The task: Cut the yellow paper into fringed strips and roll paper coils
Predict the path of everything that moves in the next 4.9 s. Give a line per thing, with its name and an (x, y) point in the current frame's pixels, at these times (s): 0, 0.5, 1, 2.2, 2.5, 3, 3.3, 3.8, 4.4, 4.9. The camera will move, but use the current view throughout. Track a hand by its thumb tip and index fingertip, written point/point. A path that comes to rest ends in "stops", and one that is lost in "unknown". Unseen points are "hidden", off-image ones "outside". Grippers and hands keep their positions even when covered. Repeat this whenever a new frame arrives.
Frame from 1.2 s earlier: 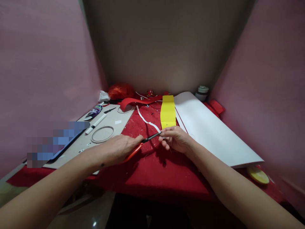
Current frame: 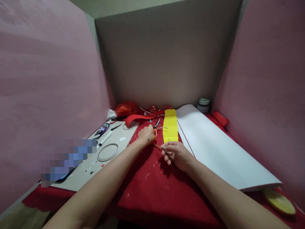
red and yellow scissors: (155, 130) (139, 90) (147, 129) (142, 136) stops
thin white tape roll: (108, 152) (108, 152) (108, 152) (116, 153) (136, 151) (154, 147) (154, 147) (154, 148) (153, 150) (153, 152)
small yellow paper coil: (162, 148) (156, 159) (160, 155) (160, 144) (160, 142) hidden hidden hidden hidden hidden
white tape backing strip: (153, 123) (145, 111) stops
left hand: (155, 132)/(152, 130) (140, 95)/(136, 91) (150, 133)/(147, 132) (109, 146)/(111, 146) (131, 140)/(133, 140) (148, 139)/(153, 139) (148, 141)/(153, 141) (150, 143)/(154, 142) (155, 144)/(155, 142) (155, 144)/(155, 146)
right hand: (163, 149)/(162, 148) (156, 160)/(150, 155) (163, 158)/(157, 155) (147, 151)/(146, 151) (155, 148)/(154, 140) (163, 144)/(161, 143) (160, 142)/(160, 143) (160, 144)/(159, 144) (161, 143)/(158, 144) (164, 142)/(159, 142)

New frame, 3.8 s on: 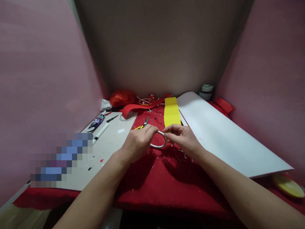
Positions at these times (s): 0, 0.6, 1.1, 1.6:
left hand: (152, 135)/(156, 133) (158, 136)/(158, 134) stops

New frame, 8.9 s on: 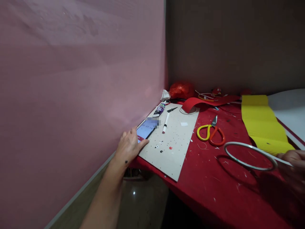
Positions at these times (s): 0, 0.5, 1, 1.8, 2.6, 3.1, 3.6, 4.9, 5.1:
thin white tape roll: hidden hidden (250, 157) (249, 157) (251, 156) (257, 158) (291, 157) (263, 150) (264, 159)
left hand: (147, 139)/(138, 130) (151, 136)/(142, 128) (151, 132)/(144, 125) (151, 132)/(145, 126) (151, 130)/(144, 125) (225, 146)/(227, 131) unknown

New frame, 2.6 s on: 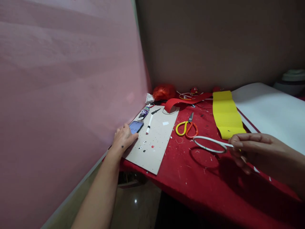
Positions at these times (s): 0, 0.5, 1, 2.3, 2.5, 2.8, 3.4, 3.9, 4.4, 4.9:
thin white tape roll: (210, 144) (211, 145) (231, 140) (214, 138) (215, 145) (216, 151) (214, 155) (213, 156) stops
small yellow paper coil: hidden hidden hidden (243, 140) (242, 140) (240, 141) (239, 147) (237, 149) stops
left hand: (135, 134)/(130, 130) (186, 139)/(188, 126) unknown
right hand: (230, 142)/(236, 152) (233, 144)/(238, 153) (239, 141)/(241, 145) (244, 143)/(234, 130) (242, 144)/(239, 137) (240, 144)/(233, 137) (238, 149)/(231, 138) (239, 153)/(229, 139) stops

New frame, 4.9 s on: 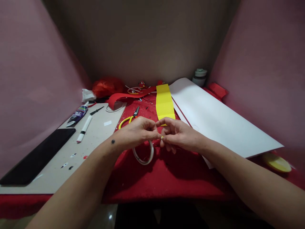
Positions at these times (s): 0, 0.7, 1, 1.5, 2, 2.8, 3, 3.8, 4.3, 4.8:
red and yellow scissors: (132, 117) (132, 117) (132, 117) (132, 117) (132, 117) (132, 117) (132, 117) (133, 121) (124, 166) (147, 197)
left hand: (161, 136)/(154, 141) (159, 136)/(153, 139) (158, 139)/(153, 141) (158, 137)/(152, 142) (158, 137)/(152, 141) (159, 137)/(154, 142) (159, 136)/(157, 140) (133, 128)/(129, 128) (131, 191)/(127, 190) outside/(165, 226)

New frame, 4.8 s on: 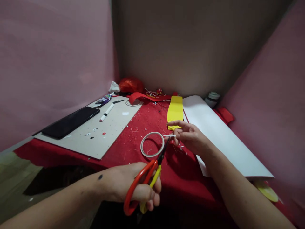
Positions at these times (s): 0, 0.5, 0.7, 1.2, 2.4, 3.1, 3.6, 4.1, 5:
red and yellow scissors: (153, 170) (156, 167) (158, 166) (161, 165) (155, 161) (146, 123) (143, 119) (143, 119) hidden
thin white tape roll: (152, 145) (152, 144) (153, 144) (154, 145) (156, 144) (156, 144) (154, 143) (117, 123) (117, 126)
left hand: (152, 201)/(160, 198) (155, 193)/(161, 191) (157, 191)/(161, 190) (158, 187)/(158, 190) (157, 177)/(152, 182) (147, 128)/(138, 130) (154, 133)/(158, 133) (113, 120)/(113, 122) (173, 127)/(171, 131)
right hand: (176, 137)/(169, 125) (177, 136)/(169, 123) (177, 135)/(169, 123) (178, 135)/(170, 119) (179, 135)/(171, 119) (178, 134)/(171, 120) (177, 133)/(170, 120) (174, 139)/(166, 126) (173, 135)/(169, 121)

